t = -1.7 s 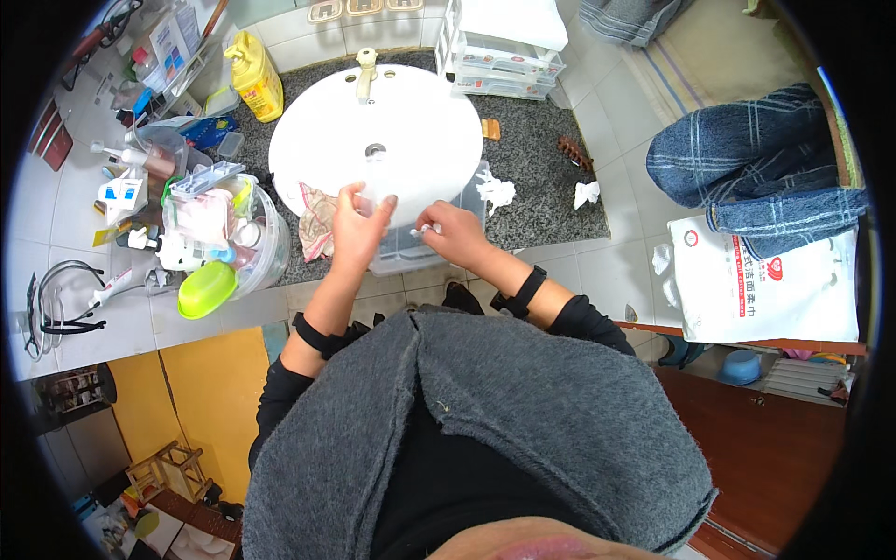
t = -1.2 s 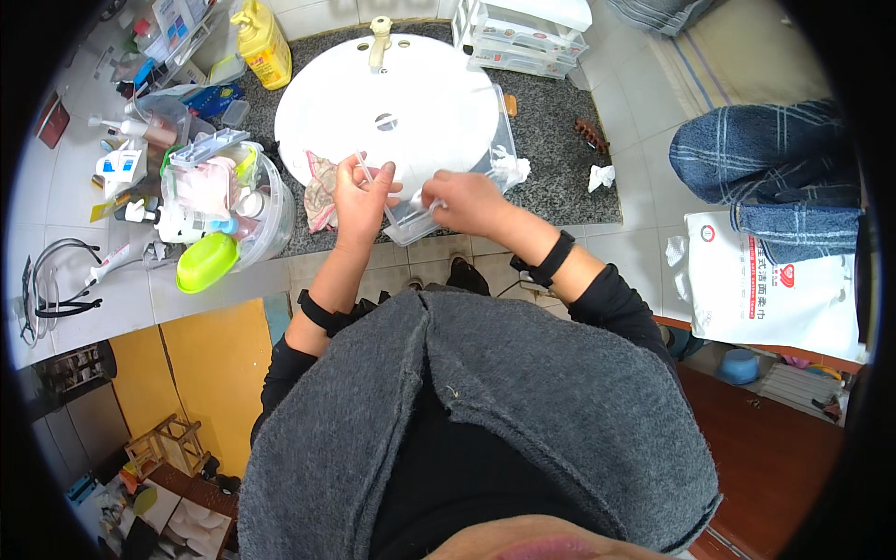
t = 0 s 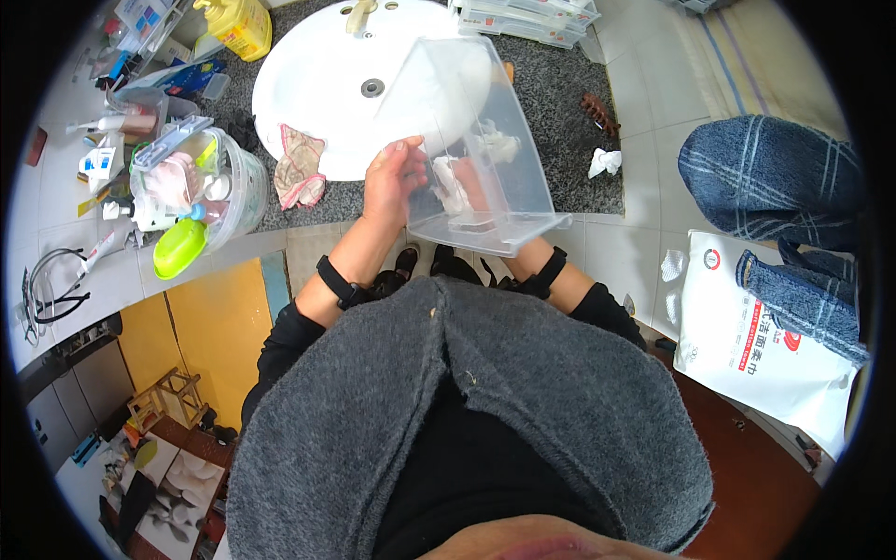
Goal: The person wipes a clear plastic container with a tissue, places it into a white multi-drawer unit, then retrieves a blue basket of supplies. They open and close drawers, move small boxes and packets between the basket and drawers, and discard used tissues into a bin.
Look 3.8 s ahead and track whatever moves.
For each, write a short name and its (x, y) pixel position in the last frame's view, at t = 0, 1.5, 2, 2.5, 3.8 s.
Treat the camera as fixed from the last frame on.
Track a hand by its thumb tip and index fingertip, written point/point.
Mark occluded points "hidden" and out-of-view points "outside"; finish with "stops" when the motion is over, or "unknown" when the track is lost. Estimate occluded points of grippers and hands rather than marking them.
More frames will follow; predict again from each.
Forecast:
clear plastic drawer: (473, 147) (360, 82) (336, 101) (404, 161) (424, 156)
white wiping tissue: (451, 185) (412, 196) (495, 168) (547, 128) (548, 135)
left hand: (402, 144)/(418, 140) (355, 133)/(372, 127) (321, 155)/(320, 140) (338, 182)/(330, 164) (317, 90)/(357, 84)
right hand: (436, 187)/(437, 185) (403, 213)/(412, 206) (479, 174)/(495, 169) (530, 124)/(538, 109) (477, 215)/(511, 164)

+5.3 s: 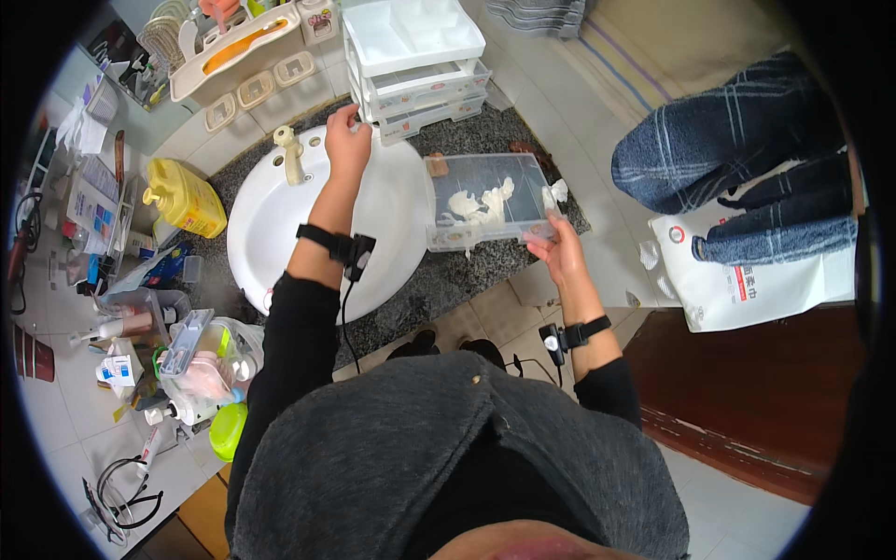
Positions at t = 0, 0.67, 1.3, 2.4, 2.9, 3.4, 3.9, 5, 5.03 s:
clear plastic drawer: (487, 200) (497, 207) (469, 190) (465, 195) (470, 196) (456, 183) (457, 176) stops
white multi-drawer unit: (416, 67) (418, 67) (433, 85) (438, 103) (442, 106) (445, 113) (443, 113) (436, 106) (436, 106)
crumpled white tissue: (463, 213) (463, 213) (463, 213) (463, 213) (463, 213) (463, 213) (458, 215) (549, 208) (549, 208)
left hand: (366, 124)/(356, 107) (367, 96)/(358, 89) (372, 100)/(369, 95) (383, 135)/(375, 122) (389, 140)/(383, 124) (393, 145)/(386, 129) (383, 130)/(379, 119) (396, 212)/(394, 192) (409, 223)/(409, 204)
right hand: (552, 218)/(545, 211) (560, 222)/(552, 213) (530, 188)/(518, 182) (519, 178)/(513, 171) (524, 187)/(522, 181) (507, 173)/(513, 167) (451, 227)/(466, 195) (568, 314)/(560, 315) (575, 318)/(564, 321)

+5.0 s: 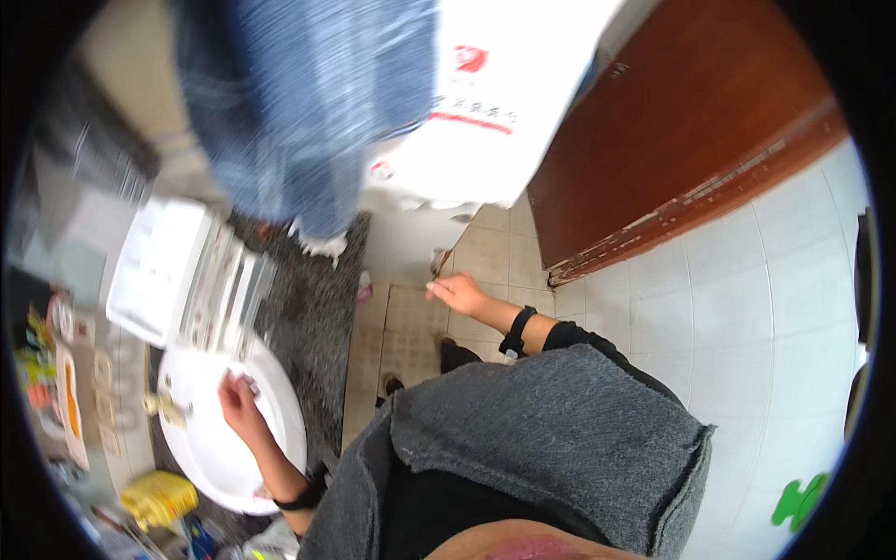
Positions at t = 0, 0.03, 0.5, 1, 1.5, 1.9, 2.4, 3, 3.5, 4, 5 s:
blue and white soap box: hidden hidden (501, 83) (501, 83) (501, 83) (501, 83) (501, 83) (501, 83) (501, 83) (498, 90) (451, 37)
left hand: (242, 380)/(228, 368) (255, 378)/(243, 365) (473, 289)/(469, 274) (545, 218)/(540, 210) (518, 138)/(510, 132) (527, 94)/(518, 87) (481, 53)/(479, 55) (476, 41)/(473, 42) (496, 58)/(493, 60) (490, 71)/(488, 71) (449, 30)/(442, 36)
right hand: (430, 290)/(428, 294) (438, 286)/(436, 294) (525, 286)/(516, 267) (557, 227)/(548, 226) (551, 187)/(543, 188) (523, 114)/(518, 115) (518, 78)/(514, 81) (521, 77)/(520, 80) (510, 77)/(507, 76) (503, 95)/(501, 92) (493, 54)/(491, 57)

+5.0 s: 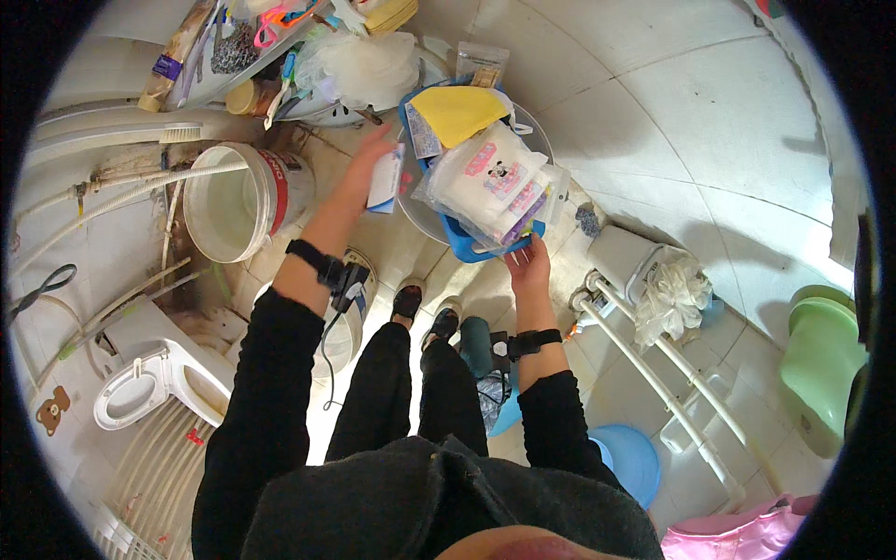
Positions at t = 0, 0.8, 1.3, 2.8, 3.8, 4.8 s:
blue and white soap box: (385, 179) (377, 223) (310, 470) (431, 500) (438, 379) (254, 371)
blue basket of supplies: (476, 171) (485, 244) (363, 470) (222, 451) (236, 322) (167, 277)
left hand: (388, 143)/(388, 128) (400, 187)/(403, 157) (293, 445)/(293, 394) (413, 540)/(402, 522) (391, 452)/(365, 439) (195, 393)/(202, 366)
right hand: (534, 237)/(527, 234) (545, 291)/(549, 277) (546, 377)/(541, 348) (196, 316)/(204, 326) (159, 167)/(150, 197) (273, 47)/(271, 49)

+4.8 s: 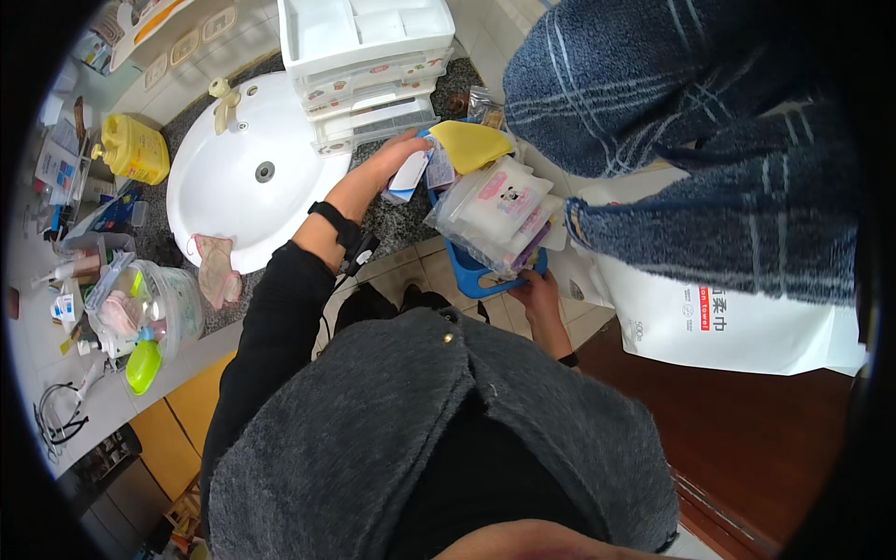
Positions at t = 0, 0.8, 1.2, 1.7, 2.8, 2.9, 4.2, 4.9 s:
clear plastic drawer: (374, 129) (374, 129) (374, 129) (374, 129) (333, 108) (332, 108) (293, 102) (293, 102)
white multi-drawer unit: (367, 63) (357, 43) (349, 38) (297, 27) stops
blue and white soap box: (406, 175) (337, 134) (327, 123) (330, 132) (410, 146) (409, 145) (313, 194) (259, 177)
blue basket of supplies: (487, 207) (442, 189) (428, 180) (399, 134) stops
left hand: (427, 144)/(419, 135) (357, 107)/(360, 84) (345, 93)/(348, 73) (330, 89)/(343, 101) (304, 125)/(305, 124) (301, 127)/(303, 125) (206, 233)/(209, 231) (253, 160)/(262, 143)
right hand: (526, 270)/(526, 265) (495, 282)/(497, 274) (485, 271)/(490, 262) (471, 271)/(476, 268) (422, 154)/(414, 161) (423, 151)/(415, 159) (327, 193)/(322, 192) (338, 190)/(338, 171)

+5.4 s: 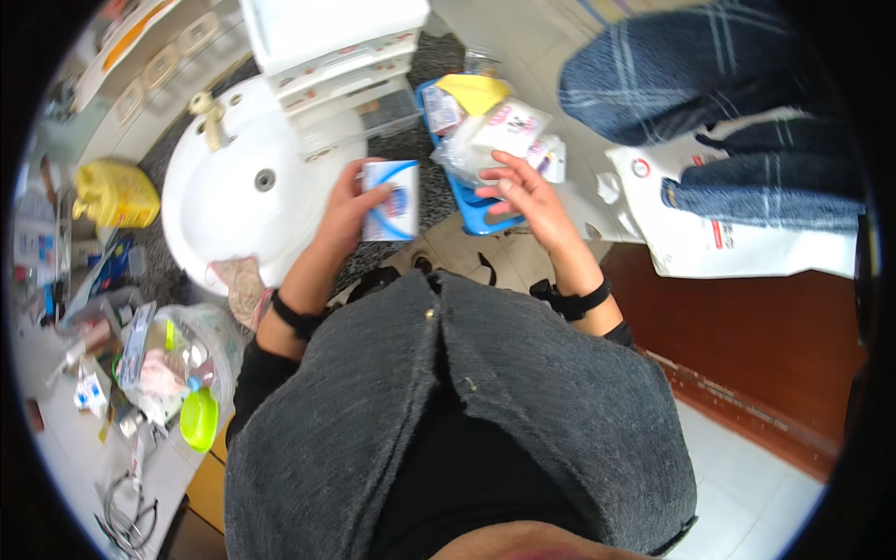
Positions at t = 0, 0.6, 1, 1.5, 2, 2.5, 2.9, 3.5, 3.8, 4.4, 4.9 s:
white wiping tissue: hidden hidden hidden hidden hidden hidden hidden (509, 104) (532, 100) (349, 141) (371, 103)
blue and white soap box: (391, 200) (470, 213) (468, 210) (569, 217) (523, 232) (551, 215) (416, 168) (361, 221) (394, 200) (365, 210) (306, 169)
left hand: (392, 186)/(386, 164) (375, 142)/(381, 120) (377, 136)/(385, 122) (438, 142)/(433, 149) (414, 147)/(410, 142) (430, 146)/(421, 118) (409, 154)/(411, 141) (351, 218)/(352, 195) (385, 213)/(400, 162) (347, 208)/(362, 167) (298, 161)/(288, 136)
right hand: (503, 181)/(494, 156) (466, 213)/(463, 195) (463, 210)/(461, 192) (571, 209)/(568, 200) (531, 225)/(522, 201) (558, 198)/(554, 173) (534, 103)/(529, 93) (521, 117)/(521, 105) (545, 112)/(551, 95) (390, 186)/(363, 160) (374, 98)/(376, 86)

